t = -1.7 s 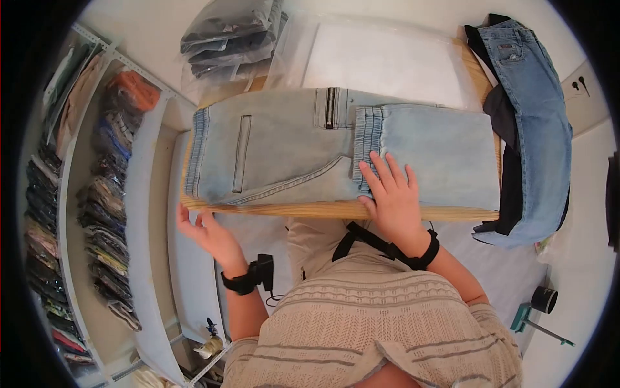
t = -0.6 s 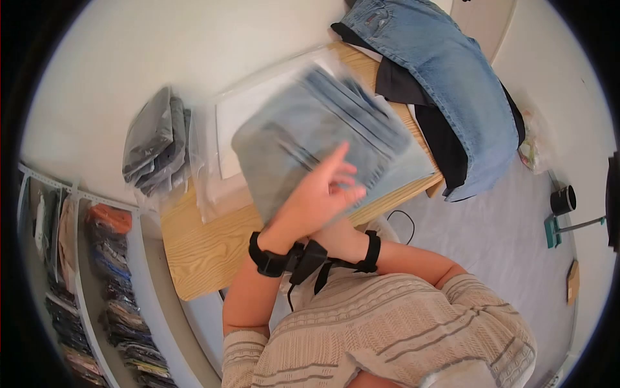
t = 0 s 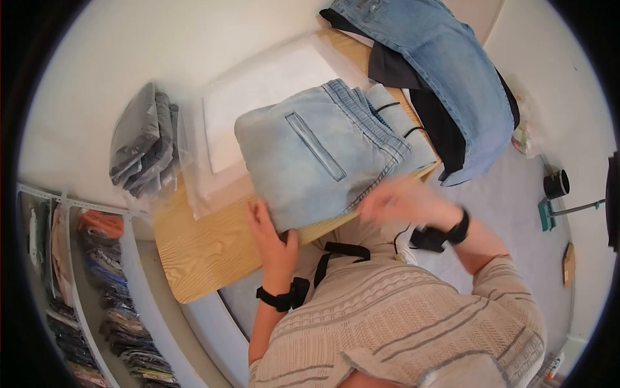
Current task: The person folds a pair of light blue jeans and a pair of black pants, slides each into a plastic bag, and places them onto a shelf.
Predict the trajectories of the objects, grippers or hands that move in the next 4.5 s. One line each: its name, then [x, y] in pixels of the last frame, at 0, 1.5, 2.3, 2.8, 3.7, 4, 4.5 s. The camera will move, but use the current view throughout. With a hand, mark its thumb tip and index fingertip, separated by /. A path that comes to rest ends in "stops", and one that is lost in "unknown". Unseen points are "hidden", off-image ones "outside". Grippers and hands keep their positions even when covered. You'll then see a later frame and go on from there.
light blue elastic-waist jeans: [322, 155] [340, 152] [342, 150] [312, 191] [318, 191] [317, 202] [321, 203]
left hand: [286, 232]/[271, 205] [337, 228]/[326, 215] [287, 168]/[290, 162] [255, 227]/[234, 207] [265, 228]/[233, 207] [256, 238]/[240, 213] [259, 220]/[248, 204]
right hand: [370, 216]/[364, 209] [399, 127]/[404, 128] [404, 129]/[402, 130] [386, 160]/[384, 152] [382, 174]/[375, 163] [390, 183]/[380, 171] [396, 207]/[392, 186]

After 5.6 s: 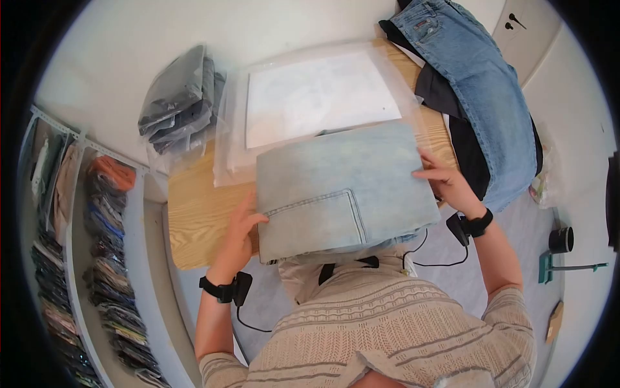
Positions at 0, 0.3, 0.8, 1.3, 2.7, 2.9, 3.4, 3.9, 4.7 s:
light blue elastic-waist jeans: [344, 191] [344, 191] [345, 196] [338, 203] [550, 163] [554, 186] [550, 191] [556, 205] [434, 189]
clear plastic zip bag: hidden hidden hidden hidden [340, 159] [345, 160] [341, 137] [381, 134] [389, 108]
left hand: [251, 227]/[261, 211] [265, 222]/[259, 210] [274, 228]/[268, 211] [269, 221]/[261, 206] [323, 243]/[337, 213] [285, 208]/[307, 181] [309, 197]/[314, 176] [368, 194]/[373, 172] [346, 174]/[343, 134]
right hand: [428, 179]/[413, 175] [414, 181]/[409, 177] [413, 194]/[401, 182] [408, 206]/[389, 202] [588, 201]/[580, 178] [590, 221]/[585, 198] [582, 222]/[576, 201] [589, 243]/[588, 220] [494, 216]/[476, 201]

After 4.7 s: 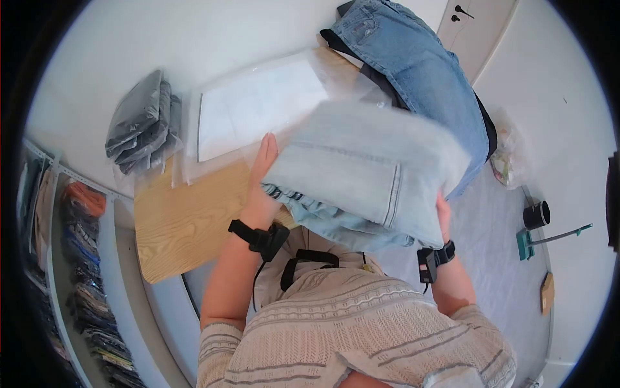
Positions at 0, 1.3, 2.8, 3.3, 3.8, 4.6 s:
light blue elastic-waist jeans: [368, 173] [368, 200] [337, 159] [335, 161] [330, 159] [302, 117]
clear plastic zip bag: [315, 105] [323, 119] [323, 119] [318, 125] [315, 113] [308, 118]
left hand: [282, 171]/[275, 134] [289, 138]/[311, 105] [278, 189]/[273, 165] [271, 195]/[264, 176] [269, 203]/[265, 181] [292, 224]/[300, 195]
right hand: [440, 191]/[419, 180] [417, 230]/[413, 210] [343, 220]/[332, 211] [386, 156]/[382, 157] [367, 148]/[353, 151] [319, 124]/[311, 121]

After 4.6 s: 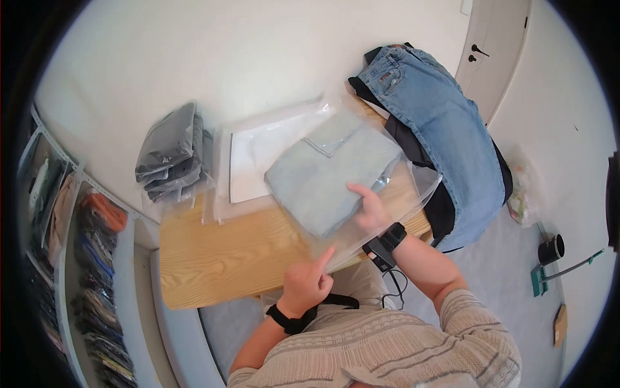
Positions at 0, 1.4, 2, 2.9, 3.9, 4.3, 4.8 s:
light blue elastic-waist jeans: [334, 173] [314, 135] [315, 142] stops
clear plastic zip bag: [344, 179] [328, 176] [328, 182] [342, 192] [347, 194] [345, 188] [330, 192]
left hand: [322, 275]/[333, 250] [355, 273]/[360, 254] [349, 277]/[359, 260] [282, 262]/[277, 254] [411, 250]/[412, 241] [382, 248]/[382, 242] [278, 266]/[280, 250]
right hand: [351, 182]/[343, 177] [310, 147]/[305, 145] [311, 166]/[307, 168] [435, 210]/[435, 206] [419, 235]/[421, 246] [430, 227]/[434, 238] [432, 225]/[433, 236]

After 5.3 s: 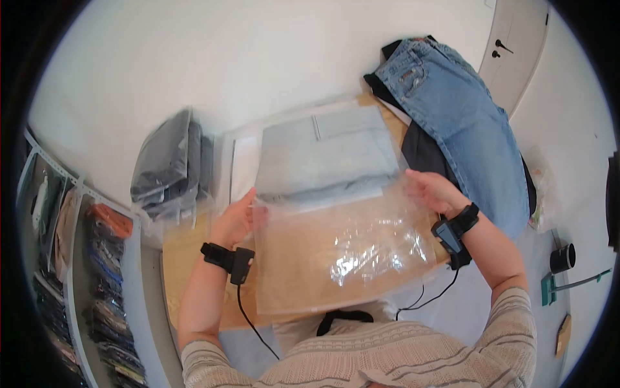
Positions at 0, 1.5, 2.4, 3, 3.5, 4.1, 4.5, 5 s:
light blue elastic-waist jeans: [326, 155] [318, 225] [322, 221] stops
clear plastic zip bag: [339, 204] [324, 263] [339, 272] [340, 277] [327, 229] [321, 235] [320, 229] [321, 222]
left hand: [252, 192]/[261, 198] [256, 275]/[260, 279] [256, 313]/[248, 295] [266, 324]/[272, 312] [235, 249]/[247, 266] [237, 278]/[243, 283] [232, 268]/[240, 268] [236, 253]/[242, 257]
right hand: [411, 174]/[404, 179] [400, 250]/[392, 251] [434, 264]/[438, 246] [428, 277]/[419, 271] [421, 202]/[417, 222] [433, 242]/[421, 236] [421, 221]/[414, 232] [415, 218]/[422, 197]

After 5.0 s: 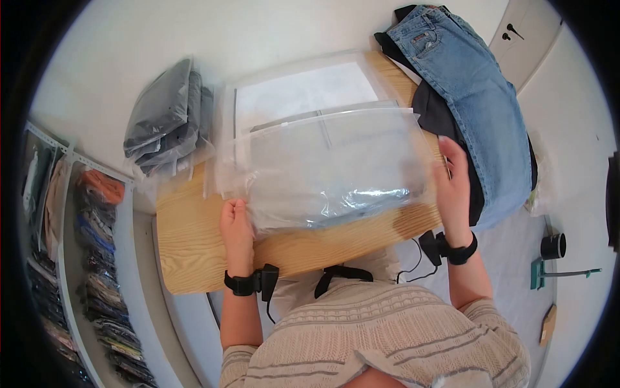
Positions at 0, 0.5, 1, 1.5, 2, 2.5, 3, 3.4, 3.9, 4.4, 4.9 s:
left hand: [239, 200]/[246, 204] [291, 198]/[291, 167] [305, 193]/[312, 165] unknown
right hand: [433, 166]/[440, 146] [329, 177]/[321, 149] [370, 187]/[353, 164] [369, 188]/[351, 166] [371, 174]/[347, 143] [357, 171]/[336, 138] [362, 169]/[346, 138] [366, 191]/[363, 163] [326, 200]/[326, 168] [341, 176]/[352, 143] [341, 177]/[350, 142]

